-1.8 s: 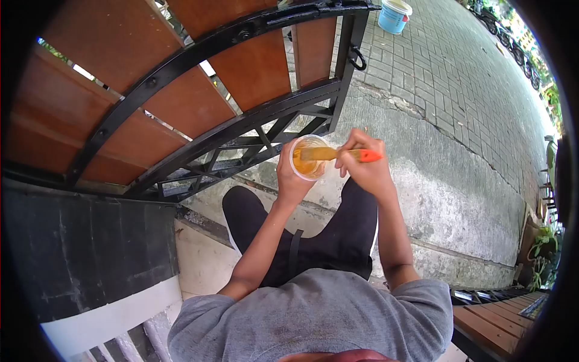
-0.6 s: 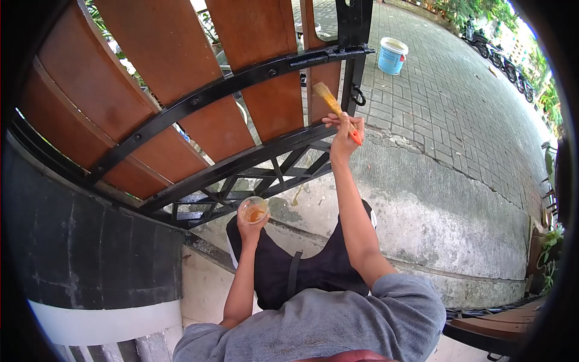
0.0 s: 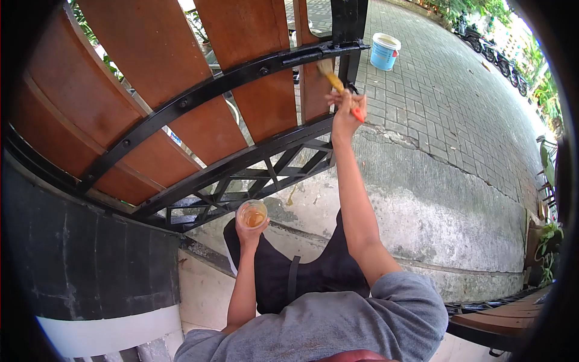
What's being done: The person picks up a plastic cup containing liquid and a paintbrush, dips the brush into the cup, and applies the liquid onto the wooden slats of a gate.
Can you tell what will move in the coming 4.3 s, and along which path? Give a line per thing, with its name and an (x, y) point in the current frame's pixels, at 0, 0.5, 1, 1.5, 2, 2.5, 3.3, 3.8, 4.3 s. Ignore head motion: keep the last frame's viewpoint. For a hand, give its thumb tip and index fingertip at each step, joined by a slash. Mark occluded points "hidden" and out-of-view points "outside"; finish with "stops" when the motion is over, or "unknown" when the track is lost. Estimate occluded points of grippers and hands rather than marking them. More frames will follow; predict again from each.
clear plastic cup: (252, 215) (255, 214) (254, 217) (253, 215) (298, 206) (303, 208) (305, 217) (312, 221) (319, 221)
paintbrush with orange-tipped handle: (342, 91) (347, 114) (339, 117) (341, 123) (320, 191) (324, 204) (325, 218) (334, 221) (334, 218)
left hand: (268, 221)/(248, 204) (271, 220)/(250, 204) (271, 223)/(251, 206) (270, 222)/(251, 206) (309, 214)/(294, 194) (315, 218)/(300, 196) (316, 228)/(305, 209) (321, 232)/(311, 212) (327, 233)/(318, 212)
right hand: (348, 91)/(348, 99) (351, 111)/(352, 118) (347, 117)/(347, 124) (344, 121)/(345, 127) (326, 182)/(329, 189) (328, 198)/(321, 201) (331, 208)/(322, 213) (332, 211)/(334, 216) (314, 243)/(331, 199)

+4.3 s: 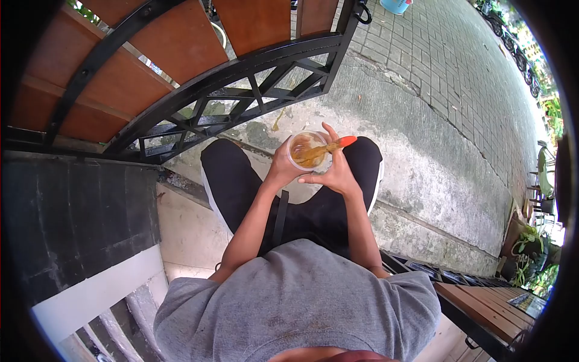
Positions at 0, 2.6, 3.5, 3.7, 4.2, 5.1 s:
clear plastic cup: (308, 151) (325, 151) (309, 148) (305, 148) (294, 143) (275, 135)
paintbrush with orange-tipped handle: (326, 148) (342, 148) (325, 144) (322, 143) (313, 137) (304, 134)
right hand: (299, 176)/(325, 126) (310, 167)/(343, 125) unknown

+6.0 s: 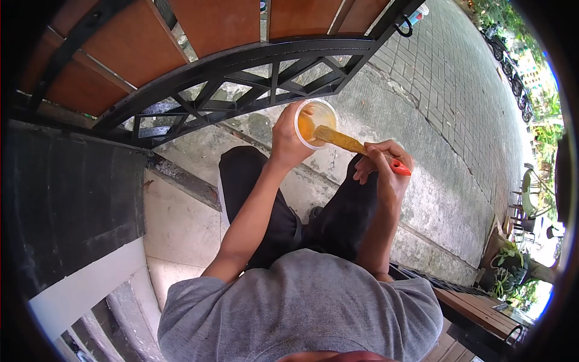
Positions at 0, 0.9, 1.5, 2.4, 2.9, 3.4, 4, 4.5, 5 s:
clear plastic cup: (315, 124) (306, 117) (301, 116) (314, 123) (301, 115) (241, 124) (243, 122) stops
paintbrush with orange-tipped handle: (362, 148) (361, 146) (353, 134) (345, 99) (389, 106) (403, 26) (402, 12) (420, 15) (383, 47)
left hand: (325, 136)/(311, 105) (316, 128)/(300, 100) (315, 130)/(295, 100) (322, 135)/(308, 107) (315, 131)/(300, 101) (265, 130)/(241, 110) (267, 125)/(243, 106) stops
right hand: (372, 145)/(367, 149) (381, 144)/(371, 147) (356, 134)/(359, 136) (352, 85)/(353, 98) (403, 112)/(400, 115) (412, 35)/(410, 40) (409, 19)/(407, 26) (425, 18)/(423, 24) (389, 48)/(388, 55)

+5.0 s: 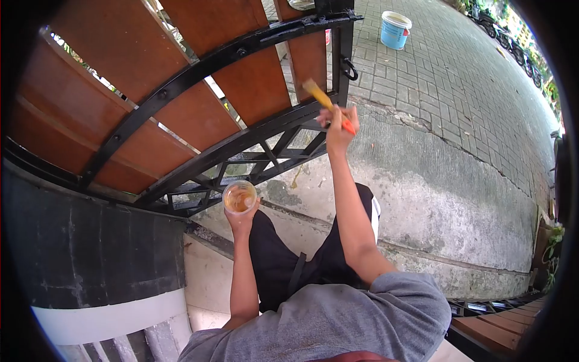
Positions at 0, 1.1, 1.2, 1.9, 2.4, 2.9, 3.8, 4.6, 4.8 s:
paintbrush with orange-tipped handle: (328, 105) (323, 101) (328, 102) (321, 103) (334, 100) (314, 105) (335, 105) (330, 100) (328, 99)
right hand: (334, 104)/(336, 111) (327, 97)/(328, 104) (335, 102)/(335, 109) (323, 99)/(324, 107) (338, 97)/(339, 105) (319, 100)/(321, 109) (338, 102)/(338, 109) (331, 95)/(332, 103) (328, 92)/(330, 102)

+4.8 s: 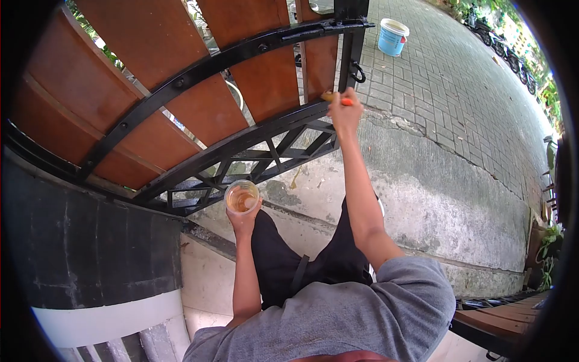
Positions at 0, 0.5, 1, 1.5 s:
paintbrush with orange-tipped handle: (337, 100) (329, 91) (320, 102) (339, 76)
right hand: (338, 93)/(339, 102) (327, 83)/(333, 92) (323, 94)/(327, 102) (346, 78)/(347, 86)

